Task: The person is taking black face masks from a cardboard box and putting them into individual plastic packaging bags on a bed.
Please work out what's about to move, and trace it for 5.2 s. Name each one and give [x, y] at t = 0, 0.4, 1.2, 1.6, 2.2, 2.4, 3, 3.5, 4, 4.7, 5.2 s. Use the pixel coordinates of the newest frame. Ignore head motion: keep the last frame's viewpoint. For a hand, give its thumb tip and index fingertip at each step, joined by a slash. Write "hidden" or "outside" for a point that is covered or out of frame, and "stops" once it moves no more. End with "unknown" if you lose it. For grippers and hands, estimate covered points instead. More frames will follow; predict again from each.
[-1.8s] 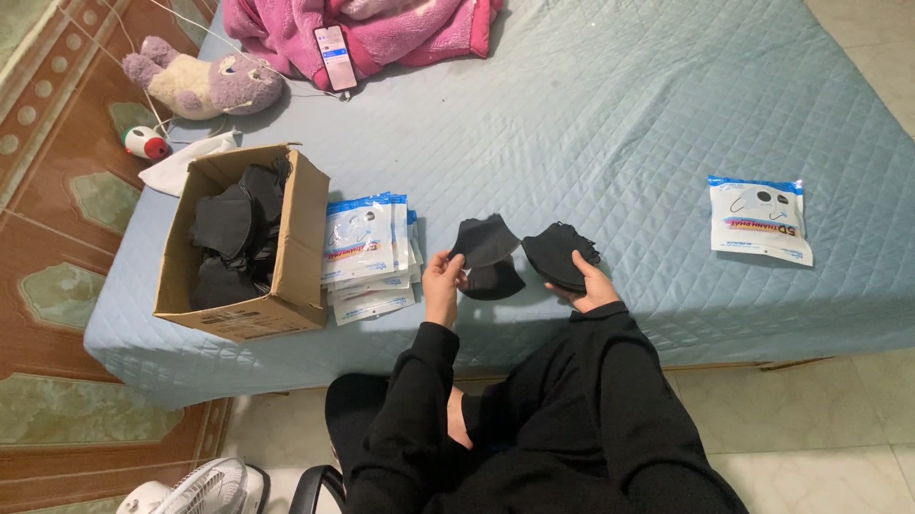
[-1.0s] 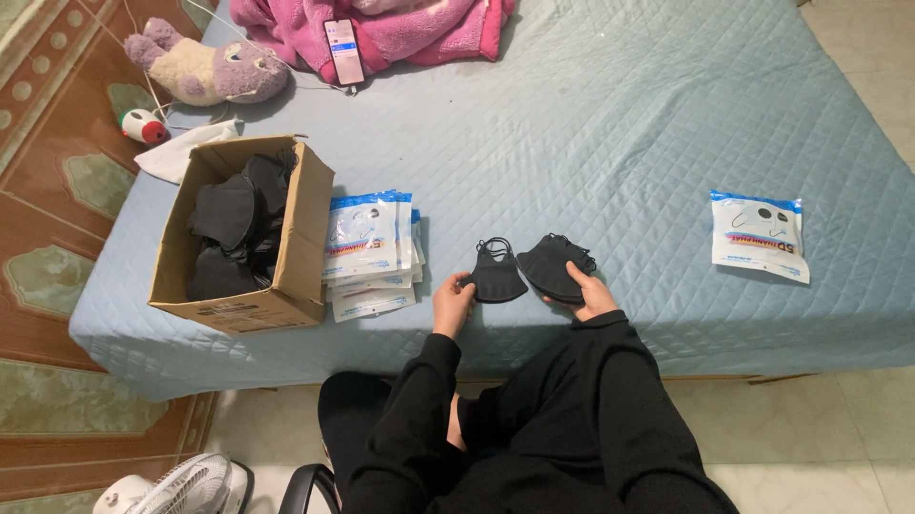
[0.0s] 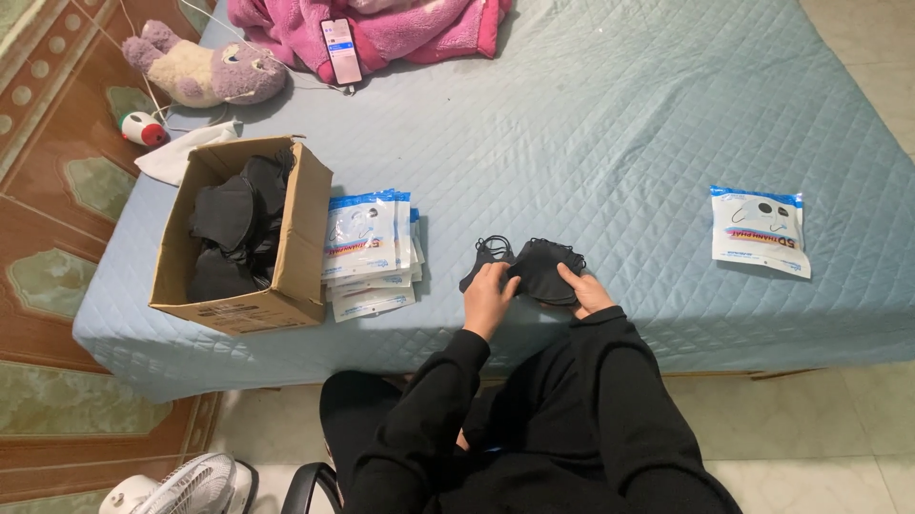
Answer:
black face mask: [540, 271] [523, 262] [492, 280] stops
left hand: [518, 280]/[507, 268] [489, 267]/[488, 262] [468, 287]/[466, 277] [468, 287]/[468, 279] [470, 288]/[468, 279] [471, 288]/[469, 279] [476, 289]/[474, 279] stops

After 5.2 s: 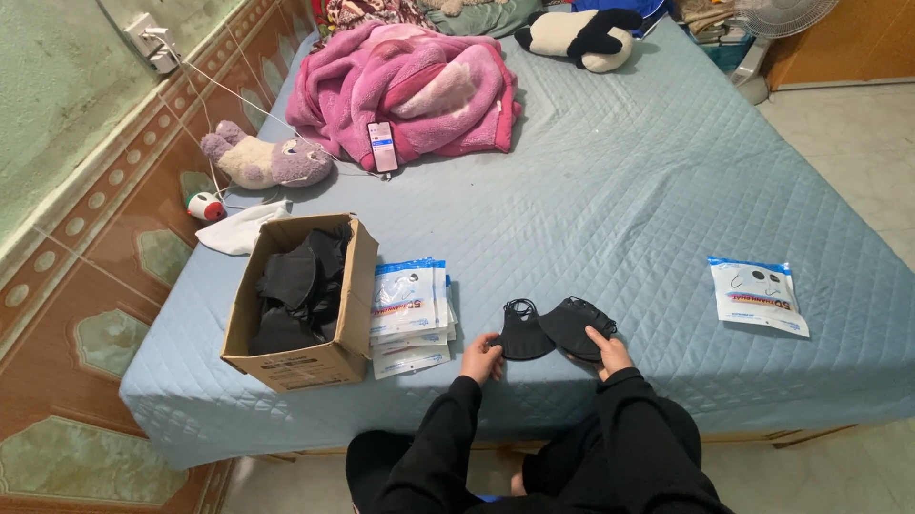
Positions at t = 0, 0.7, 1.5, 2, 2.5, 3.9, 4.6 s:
stack of black face masks: [575, 327] [575, 328] [570, 334] [567, 344] [568, 344] [579, 334] [559, 348]
black face mask: hidden hidden hidden hidden hidden [509, 319] [511, 347]
left hand: [500, 346]/[497, 335] [499, 348]/[496, 337] [491, 352]/[490, 341] [488, 358]/[487, 347] [488, 358]/[485, 347] [485, 332]/[482, 329] [494, 357]/[490, 346]
right hand: [581, 322]/[579, 332] [580, 323]/[582, 333] [577, 328]/[577, 339] [577, 338]/[574, 344] [575, 342]/[573, 342] [589, 331]/[580, 334] [564, 343]/[558, 347]

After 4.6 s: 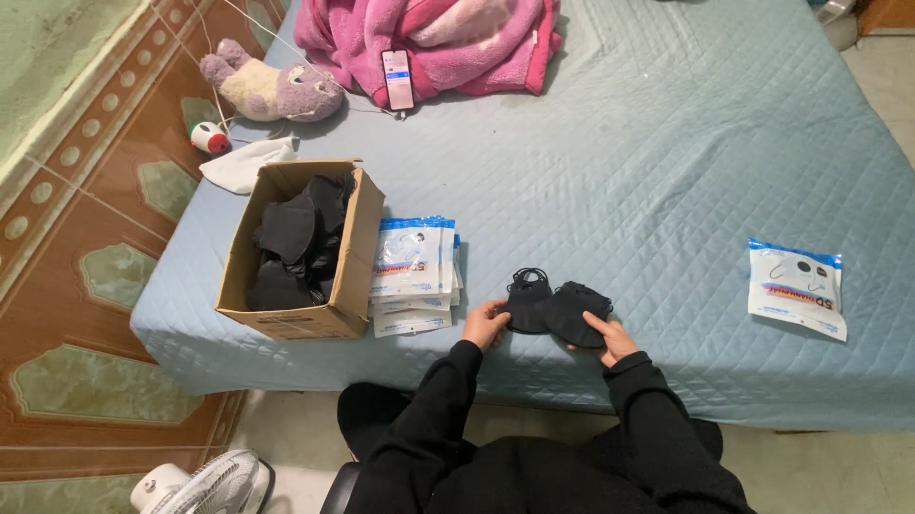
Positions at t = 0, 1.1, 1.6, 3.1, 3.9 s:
stack of black face masks: [576, 314] [598, 302] [587, 303] [572, 317] [573, 312]
black face mask: hidden [526, 270] [531, 304] stops
left hand: [508, 315]/[505, 304] [493, 275]/[495, 261] [502, 305]/[499, 292] [535, 335]/[527, 310] [542, 313]/[530, 280]
right hand: [583, 310]/[576, 313] [620, 300]/[605, 299] [606, 300]/[591, 299] [588, 309]/[572, 316] [583, 311]/[576, 310]

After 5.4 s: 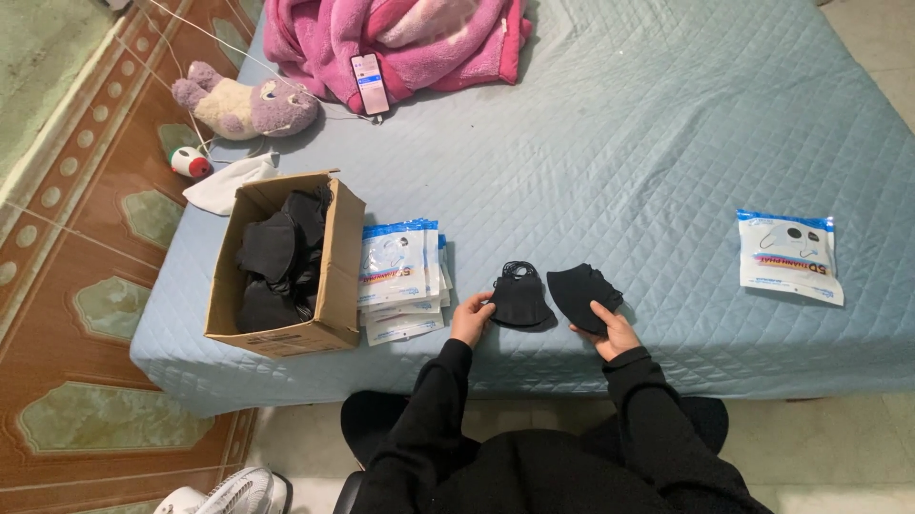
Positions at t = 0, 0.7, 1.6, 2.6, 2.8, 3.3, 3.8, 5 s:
stack of black face masks: [582, 297] [577, 306] [563, 311] [560, 311] [560, 312] [561, 309] [562, 308] [582, 301]
left hand: [493, 305]/[493, 294] [528, 340]/[517, 298] [531, 331]/[521, 303] [530, 331]/[521, 307] [531, 331]/[521, 306] [531, 329]/[522, 305] [526, 328]/[521, 306] [522, 321]/[512, 295]
right hand: [592, 302]/[587, 295] [586, 308]/[581, 300] [576, 309]/[570, 307] [573, 310]/[568, 312] [573, 310]/[568, 310] [573, 308]/[567, 311] [576, 309]/[569, 308] [591, 305]/[586, 300]

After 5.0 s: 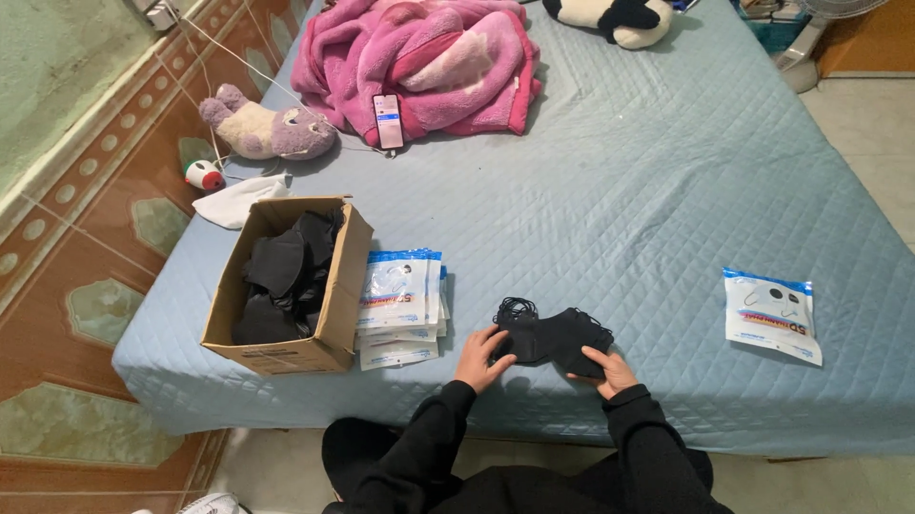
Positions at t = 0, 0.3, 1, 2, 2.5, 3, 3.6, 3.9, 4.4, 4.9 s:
black face mask: hidden hidden [577, 326] [523, 339] [520, 328] [520, 328] [520, 328] [520, 328] hidden hidden
black face mask: hidden hidden hidden hidden hidden hidden [570, 338] [560, 336] [518, 333] [520, 337]
left hand: [516, 357]/[508, 330] [534, 337]/[524, 311] [531, 332]/[531, 325] [495, 342]/[494, 330] [496, 342]/[494, 327] [492, 333]/[493, 323] [539, 336]/[536, 329] [531, 333]/[531, 328] [492, 337]/[491, 326] [493, 340]/[491, 326]

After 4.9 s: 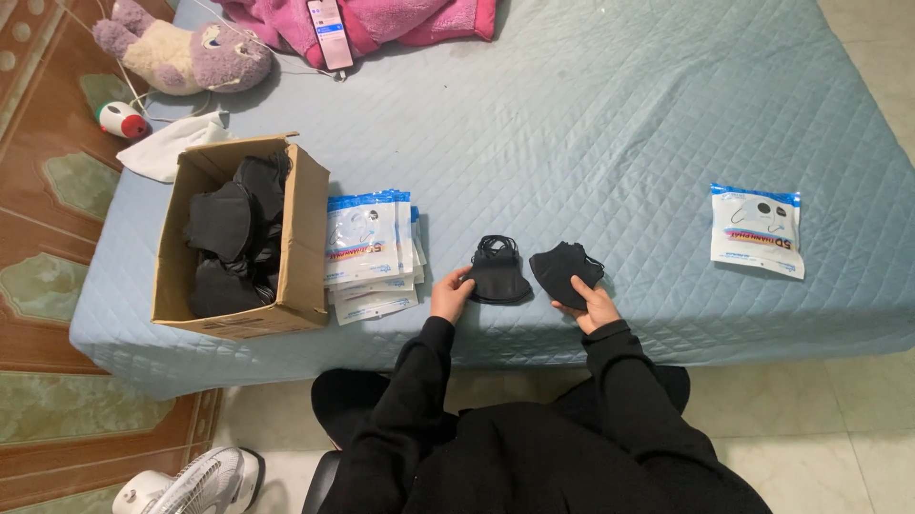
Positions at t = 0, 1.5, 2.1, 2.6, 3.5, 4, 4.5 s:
stack of black face masks: [565, 274] [545, 286] [542, 288] [546, 287] [546, 288] [547, 284] [562, 279]
left hand: [474, 282]/[472, 268] [499, 308]/[492, 280] stops
right hand: [573, 276]/[568, 269] [560, 282]/[546, 282] [556, 285]/[543, 291] [558, 283]/[545, 283] [560, 282]/[548, 283] [561, 281]/[549, 281] [569, 279]/[559, 283]

